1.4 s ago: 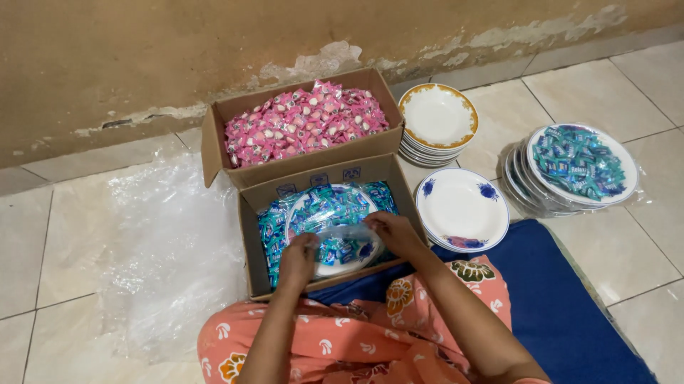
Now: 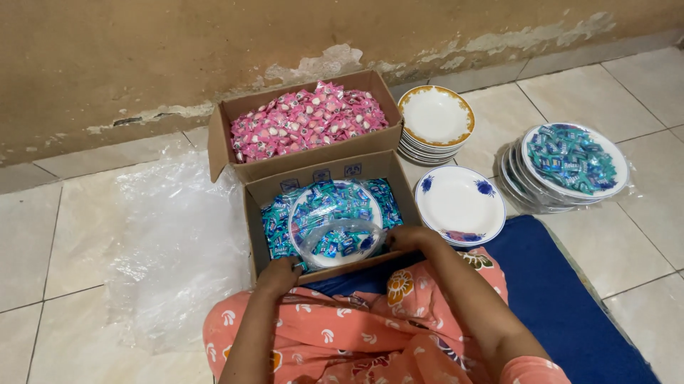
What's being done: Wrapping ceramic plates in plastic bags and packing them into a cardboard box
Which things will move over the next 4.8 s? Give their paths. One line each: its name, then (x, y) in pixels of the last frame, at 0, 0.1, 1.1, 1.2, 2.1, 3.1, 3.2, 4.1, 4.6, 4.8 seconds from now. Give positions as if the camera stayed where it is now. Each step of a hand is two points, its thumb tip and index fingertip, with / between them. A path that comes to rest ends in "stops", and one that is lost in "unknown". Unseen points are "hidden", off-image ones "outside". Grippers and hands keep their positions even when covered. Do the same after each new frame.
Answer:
teal wrapped candy: hidden hidden hidden hidden hidden hidden (390, 223) (398, 211) (397, 208) (392, 212)
left hand: (300, 267)/(299, 267) (300, 266)/(299, 265) (298, 257)/(299, 255) (299, 258)/(298, 255) (328, 226)/(334, 217) (284, 256)/(283, 261) (285, 255)/(285, 259) (288, 248)/(286, 236) (288, 239)/(285, 233) (288, 240)/(282, 235)
right hand: (391, 249)/(387, 248) (389, 246)/(390, 247) (389, 240)/(384, 238) (387, 239)/(381, 235) (369, 213)/(362, 206) (387, 228)/(381, 223) (389, 224)/(385, 216) (397, 216)/(398, 211) (396, 213)/(395, 210) (390, 219)/(392, 215)

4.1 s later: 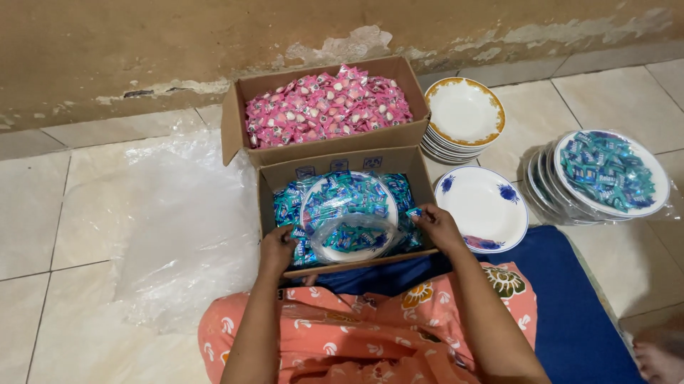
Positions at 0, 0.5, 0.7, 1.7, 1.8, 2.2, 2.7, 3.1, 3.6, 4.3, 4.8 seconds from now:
left hand: (296, 240)/(294, 228) (298, 233)/(295, 226) (297, 233)/(291, 227) (301, 239)/(295, 229) (320, 265)/(307, 251) (305, 266)/(311, 264) (301, 257)/(300, 254) (286, 240)/(290, 235) (338, 237)/(341, 231) (302, 240)/(301, 230) (306, 265)/(302, 263)
right hand: (412, 218)/(414, 212) (411, 215)/(411, 211) (405, 221)/(407, 217) (405, 231)/(399, 227) (395, 236)/(392, 234) (400, 250)/(404, 248) (418, 223)/(410, 216) (413, 220)/(413, 211) (404, 220)/(406, 220) (392, 210)/(387, 203) (402, 252)/(405, 248)

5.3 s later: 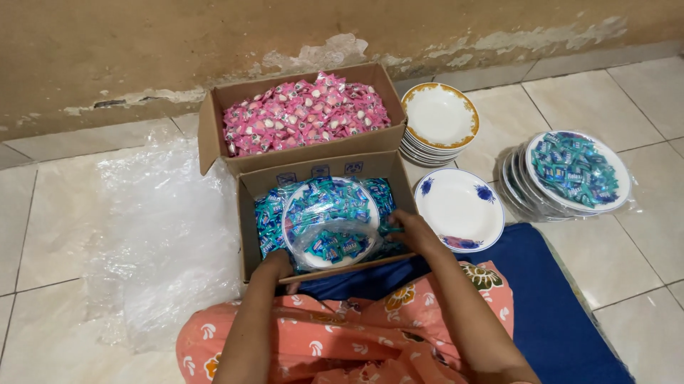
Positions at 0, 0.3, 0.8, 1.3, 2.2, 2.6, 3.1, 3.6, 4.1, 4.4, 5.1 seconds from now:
teal wrapped candy: (388, 227) (391, 220) (396, 216) (395, 218) hidden hidden hidden hidden hidden hidden hidden
left hand: (291, 272)/(286, 271) (287, 267)/(291, 263) (278, 255)/(281, 243) (318, 246)/(320, 231) (288, 253)/(288, 241) (288, 276)/(283, 268) (285, 264)/(283, 265) (302, 252)/(301, 248) (320, 251)/(323, 236) (314, 250)/(321, 238) (316, 242)/(318, 240)
right hand: (390, 238)/(391, 223) (393, 227)/(396, 217) (401, 221)/(393, 207) (392, 223)/(391, 213) (386, 221)/(381, 217) (390, 255)/(393, 252) (390, 248)/(391, 247) (395, 248)/(389, 248) (351, 248)/(345, 245) (344, 252)/(335, 241) (385, 250)/(387, 252)

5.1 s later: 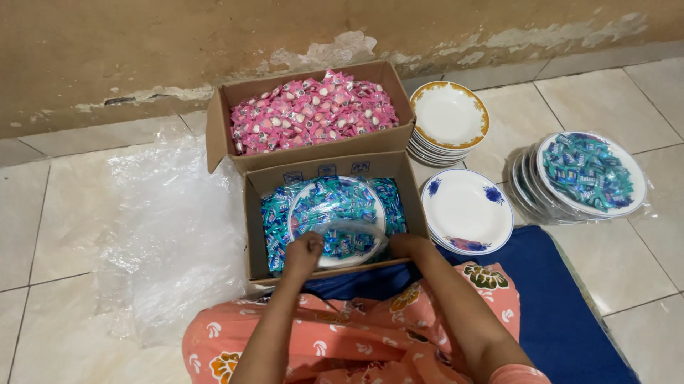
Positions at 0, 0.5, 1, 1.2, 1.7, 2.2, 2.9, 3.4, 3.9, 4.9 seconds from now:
clear plastic bag holding a plate of teal candies: (338, 221) (339, 223) (339, 223) (339, 223) (339, 223) (339, 221) (338, 219) (339, 220) (338, 222) (344, 234)
left hand: (321, 243)/(324, 241) (294, 278)/(291, 278) (289, 267)/(289, 269) (286, 265)/(285, 265) (284, 260)/(283, 257) (316, 257)/(321, 245) (312, 259)/(326, 252) (302, 262)/(302, 247) (305, 258)/(302, 251) (305, 288)/(303, 288)
right hand: (391, 251)/(392, 253) (393, 254)/(398, 256) (396, 247)/(400, 247) (395, 255)/(399, 251) (402, 237)/(395, 234) (367, 242)/(354, 229) (337, 254)/(349, 256) (328, 258)/(327, 249) (383, 239)/(379, 232) (414, 273)/(409, 266)

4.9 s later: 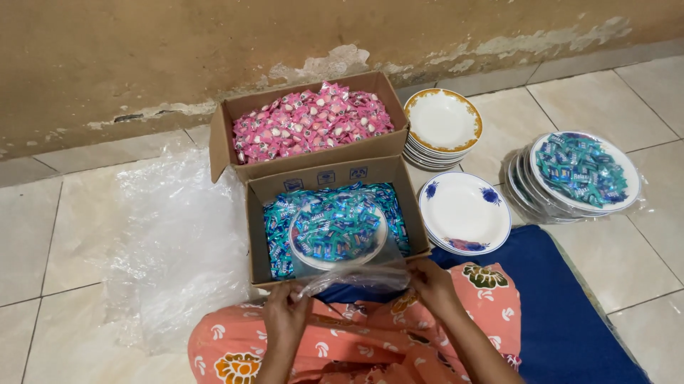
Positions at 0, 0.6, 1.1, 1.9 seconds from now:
left hand: (304, 293)/(302, 292) (295, 289)/(297, 290) (301, 301)/(301, 315) (326, 317)/(329, 310)

